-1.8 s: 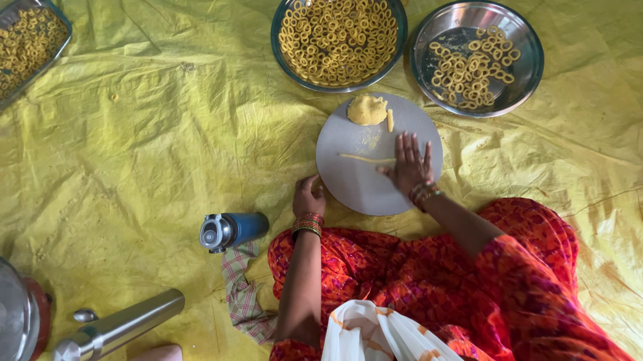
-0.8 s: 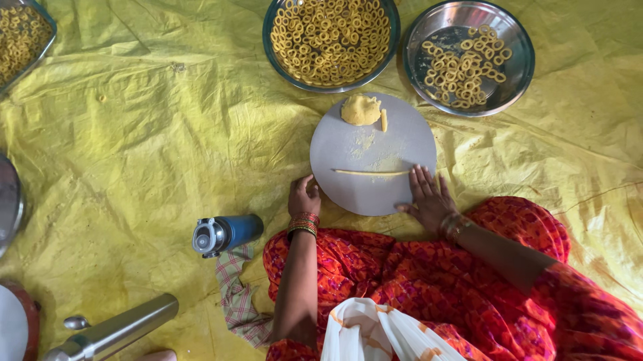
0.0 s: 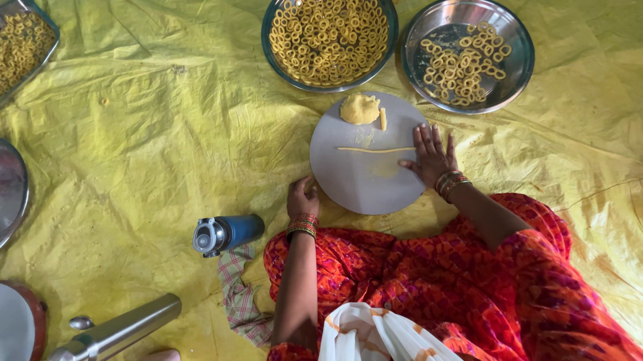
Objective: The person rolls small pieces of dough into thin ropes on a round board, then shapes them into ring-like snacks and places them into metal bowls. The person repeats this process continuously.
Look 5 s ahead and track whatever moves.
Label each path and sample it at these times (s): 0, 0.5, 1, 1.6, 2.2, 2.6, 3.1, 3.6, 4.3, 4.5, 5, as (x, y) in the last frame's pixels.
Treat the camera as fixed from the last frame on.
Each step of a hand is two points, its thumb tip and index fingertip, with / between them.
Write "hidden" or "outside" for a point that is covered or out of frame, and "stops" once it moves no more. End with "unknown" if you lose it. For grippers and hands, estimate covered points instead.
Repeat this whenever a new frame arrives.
thin yellow dough rope: (385, 151) (385, 152) (386, 156) (387, 146) (387, 149) (389, 163) (387, 170) (389, 172) (389, 163) (388, 145) (391, 148)
right hand: (399, 162)/(416, 129) (400, 162)/(421, 131) (405, 166)/(425, 135) (403, 167)/(421, 134) (402, 175)/(419, 141) (394, 185)/(409, 152) (393, 196)/(411, 162) (396, 201)/(413, 167) (395, 182)/(414, 150) (395, 156)/(417, 125) (400, 158)/(422, 129)

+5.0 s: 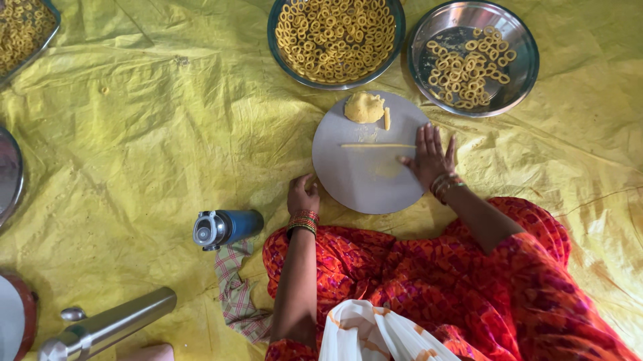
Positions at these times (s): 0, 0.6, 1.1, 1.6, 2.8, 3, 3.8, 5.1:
thin yellow dough rope: (390, 145) (390, 142) (388, 142) (388, 156) (382, 172) (382, 157) (379, 177) (379, 181)
right hand: (399, 156)/(421, 128) (397, 149)/(419, 119) (377, 167)/(398, 138) (378, 190)/(392, 159) (357, 200)/(376, 166) (352, 170)/(375, 137) (354, 214)/(370, 177) (325, 214)/(334, 175)

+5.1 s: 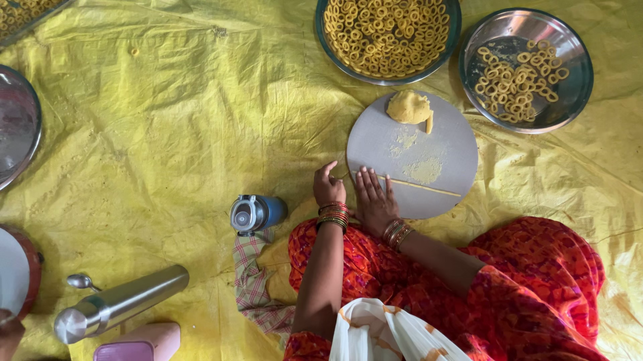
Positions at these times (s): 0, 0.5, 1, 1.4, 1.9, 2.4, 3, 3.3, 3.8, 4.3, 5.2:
thin yellow dough rope: (406, 183) (408, 175) (408, 171) (408, 158) (408, 161) (405, 163) (406, 170) (406, 170) (411, 162) (411, 160) (406, 175)
left hand: (333, 179)/(335, 163) (332, 175)/(334, 163) (329, 165)/(330, 163) stops
right hand: (345, 209)/(360, 170) (347, 199)/(354, 162) (345, 200)/(354, 163) (341, 176)/(355, 139) (352, 170)/(375, 137) (349, 173)/(371, 141) (351, 183)/(371, 147) (354, 192)/(378, 157) (367, 168)/(394, 139) (368, 164)/(395, 135) (348, 203)/(366, 164)

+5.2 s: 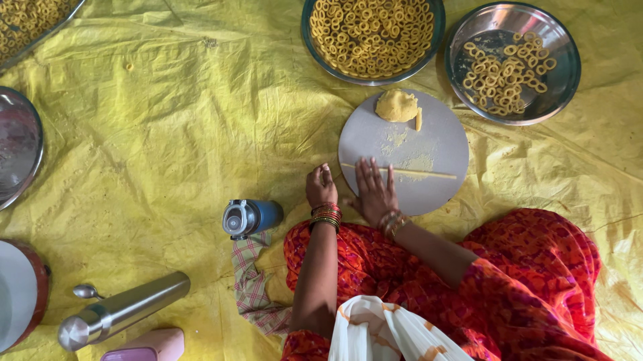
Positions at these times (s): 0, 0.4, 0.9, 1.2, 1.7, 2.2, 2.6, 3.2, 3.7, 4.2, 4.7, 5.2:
thin yellow dough rope: (399, 171) (398, 162) (395, 185) (399, 157) (400, 163) (396, 174) (397, 148) (398, 152) (397, 174) (400, 175) (409, 172) (407, 181)
left hand: (325, 167)/(325, 167) (324, 166)/(323, 166) (325, 166)/(323, 164) (323, 167)/(322, 164) (324, 168)/(322, 166) (321, 169)/(319, 167) (319, 170)/(317, 168) (320, 169)/(319, 166) (343, 172)/(341, 162) (340, 171)/(341, 170) (356, 185)/(356, 176) (356, 178)/(357, 172)
right hand: (343, 201)/(359, 163) (342, 179)/(362, 143) (373, 211)/(390, 174) (382, 159)/(409, 129) (388, 173)/(411, 142) (410, 197)/(430, 163) (420, 177)/(442, 145) (423, 186)/(442, 155) (445, 197)/(455, 170) (440, 202)/(440, 180) (373, 195)/(371, 174) (376, 192)/(378, 184)

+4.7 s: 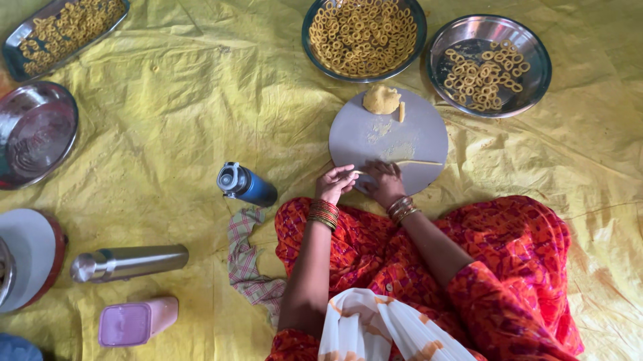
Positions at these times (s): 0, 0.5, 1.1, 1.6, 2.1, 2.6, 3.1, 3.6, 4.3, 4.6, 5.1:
small yellow dough ring: hidden hidden hidden hidden hidden hidden (359, 176) (362, 173) (361, 174) (361, 174) (478, 94)
right hand: (366, 186)/(364, 166) (366, 180)/(369, 174) (366, 179)/(362, 176) (366, 176)/(364, 172) (378, 169)/(374, 162) (381, 168)/(380, 163) (369, 175)/(364, 166) (369, 173)/(364, 169) (368, 176)/(362, 171) (370, 176)/(365, 171) (477, 96)/(476, 90)

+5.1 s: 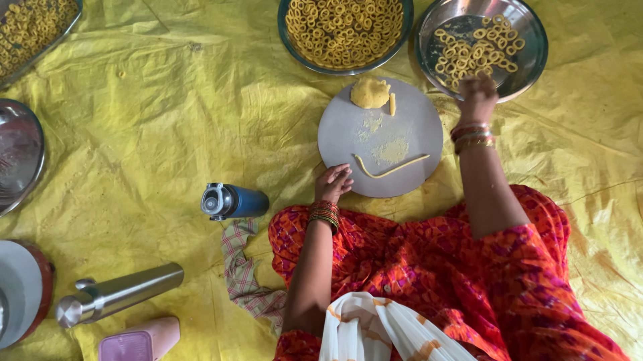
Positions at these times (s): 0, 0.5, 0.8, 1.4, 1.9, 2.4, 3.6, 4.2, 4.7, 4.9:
right hand: (476, 81)/(474, 74) (359, 171)/(367, 159) (366, 174)/(364, 168) (374, 178)/(365, 167) (367, 179)/(367, 169) (362, 184)/(358, 178) (388, 163)/(380, 149) (372, 169)/(367, 158) (369, 174)/(363, 172) (370, 175)/(365, 171)

